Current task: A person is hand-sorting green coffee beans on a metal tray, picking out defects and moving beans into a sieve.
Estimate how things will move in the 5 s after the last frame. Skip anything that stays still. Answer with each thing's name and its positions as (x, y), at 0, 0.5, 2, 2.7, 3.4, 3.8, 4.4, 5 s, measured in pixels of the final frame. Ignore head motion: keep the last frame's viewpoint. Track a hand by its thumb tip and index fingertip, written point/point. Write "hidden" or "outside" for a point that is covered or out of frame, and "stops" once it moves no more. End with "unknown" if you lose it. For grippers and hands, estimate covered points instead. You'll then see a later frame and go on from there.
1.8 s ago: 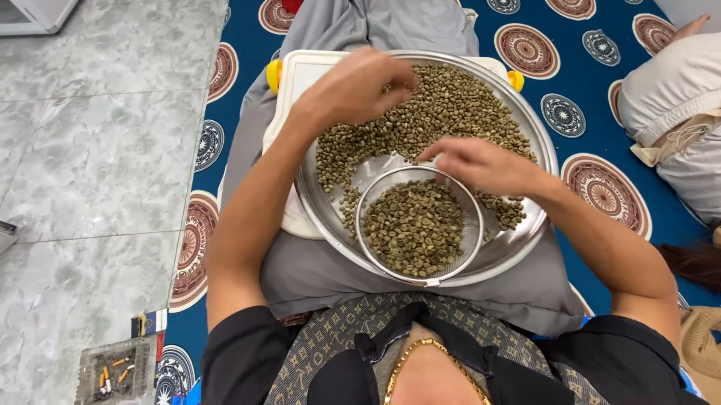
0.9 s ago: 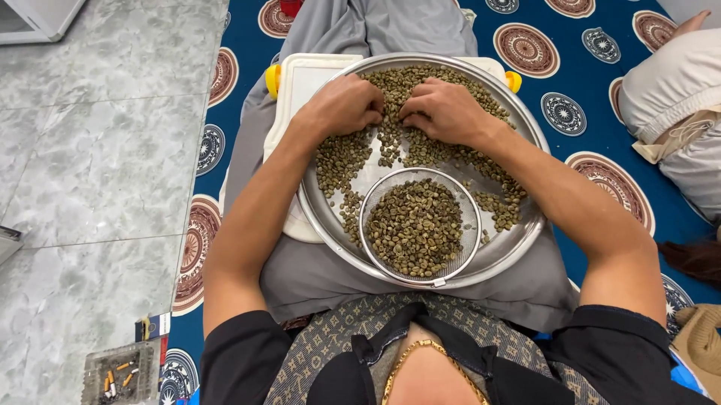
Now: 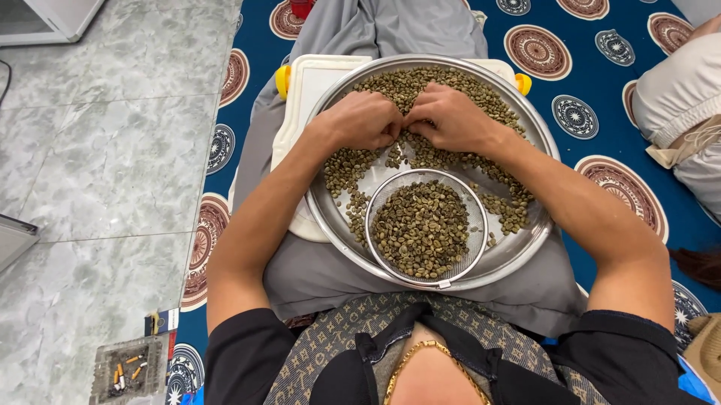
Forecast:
left hand: (387, 140)/(389, 138) (400, 119)/(402, 122) (382, 143)/(381, 142) (383, 155)/(386, 150) (356, 152)/(357, 159) (355, 152)/(356, 154) (368, 138)/(372, 143) (375, 134)/(382, 135)
right hand: (410, 126)/(408, 125) (415, 129)/(411, 124) (397, 131)/(401, 125) (402, 129)/(403, 126) (378, 172)/(379, 165) (381, 158)/(384, 149) (401, 132)/(398, 130) (413, 146)/(407, 131)

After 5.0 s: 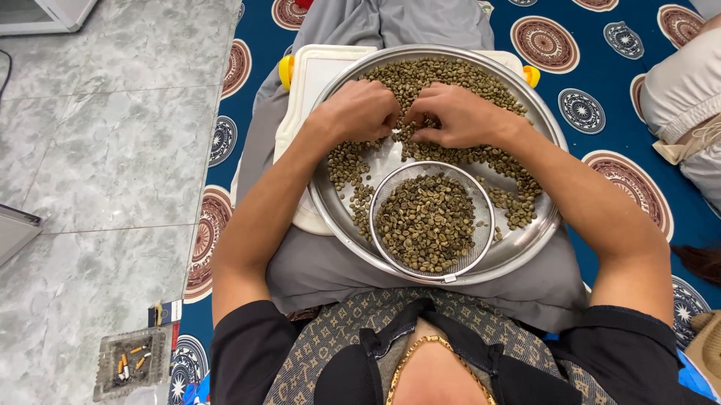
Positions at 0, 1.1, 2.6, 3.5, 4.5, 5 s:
left hand: (379, 126)/(385, 127) (376, 120)/(385, 122) (390, 107)/(397, 100) (388, 98)/(392, 96) (353, 125)/(362, 122) (383, 105)/(396, 104)
right hand: (418, 139)/(412, 124) (424, 106)/(417, 94) (412, 115)/(414, 110) (414, 135)/(412, 133) (425, 108)/(430, 107) (423, 113)/(429, 110)

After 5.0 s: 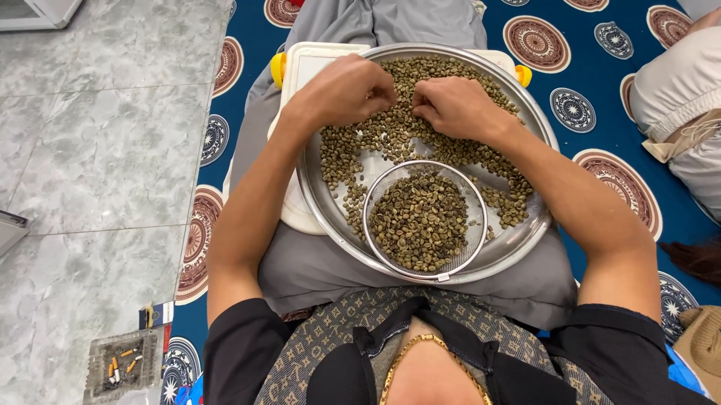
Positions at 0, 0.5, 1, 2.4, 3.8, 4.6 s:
left hand: (377, 102)/(390, 102) (371, 102)/(374, 105) (415, 111)/(425, 108) (410, 100)/(404, 99) (433, 143)/(436, 139) (399, 106)/(399, 105)
right hand: (418, 111)/(423, 108) (417, 109)/(423, 107) (448, 109)/(441, 107) (435, 123)/(433, 123) (451, 108)/(448, 113) (421, 108)/(431, 98)

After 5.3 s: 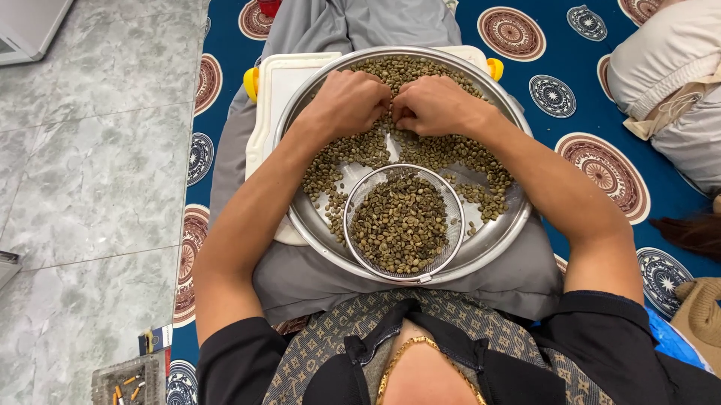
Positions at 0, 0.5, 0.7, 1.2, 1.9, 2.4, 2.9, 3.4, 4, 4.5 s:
left hand: (374, 104)/(376, 108) (375, 115)/(382, 119) (384, 125)/(385, 125) (381, 122)/(384, 121) (406, 157)/(413, 155) (395, 137)/(398, 128) (366, 102)/(378, 101) (394, 122)/(395, 122) (384, 106)/(384, 107) (392, 104)/(399, 104)
right hand: (403, 124)/(403, 121) (404, 119)/(408, 120) (402, 116)/(405, 108) (407, 153)/(398, 147) (411, 124)/(405, 117) (426, 163)/(415, 162) (412, 123)/(418, 122) (425, 116)/(427, 110) (418, 121)/(410, 118) (424, 117)/(424, 118)

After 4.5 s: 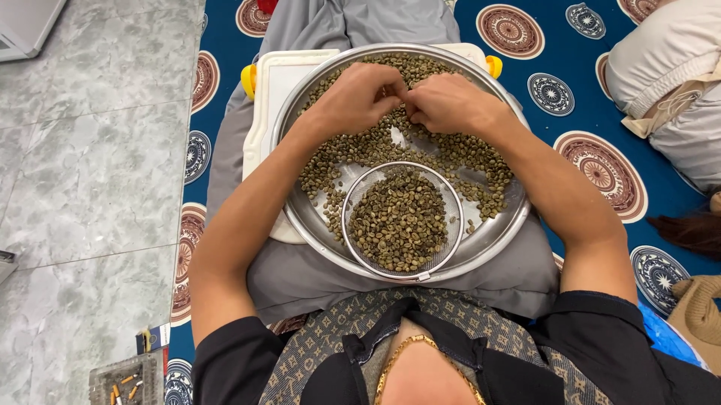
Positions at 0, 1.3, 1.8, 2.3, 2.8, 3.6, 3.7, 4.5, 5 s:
left hand: (392, 101)/(399, 102) (374, 119)/(378, 123) (397, 124)/(397, 124) (395, 132)/(397, 122) (388, 120)/(390, 120) (393, 167)/(403, 160) (399, 147)/(407, 145) (370, 114)/(372, 113) (370, 136)/(382, 137)
right hand: (424, 115)/(424, 116) (422, 124)/(418, 118) (424, 122)/(433, 117) (423, 113)/(429, 116) (408, 159)/(404, 166) (412, 117)/(415, 113) (403, 115)/(411, 114) (396, 114)/(399, 104) (424, 94)/(395, 81)

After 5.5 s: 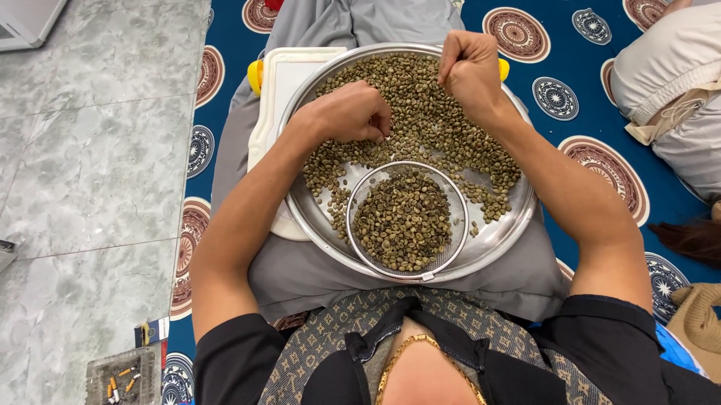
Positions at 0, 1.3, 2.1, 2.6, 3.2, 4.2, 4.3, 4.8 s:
left hand: (377, 141)/(384, 136) (394, 147)/(400, 145) (389, 110)/(389, 110) (411, 107)/(410, 111) (408, 149)/(415, 119) (386, 104)/(395, 101) (387, 102)/(397, 100) (392, 124)/(392, 122)
right hand: (451, 76)/(444, 77) (434, 110)/(437, 104) (423, 125)/(419, 112) (434, 137)/(440, 129) (432, 109)/(431, 108) (431, 109)/(428, 111) (429, 111)/(432, 110) (427, 112)/(419, 104)

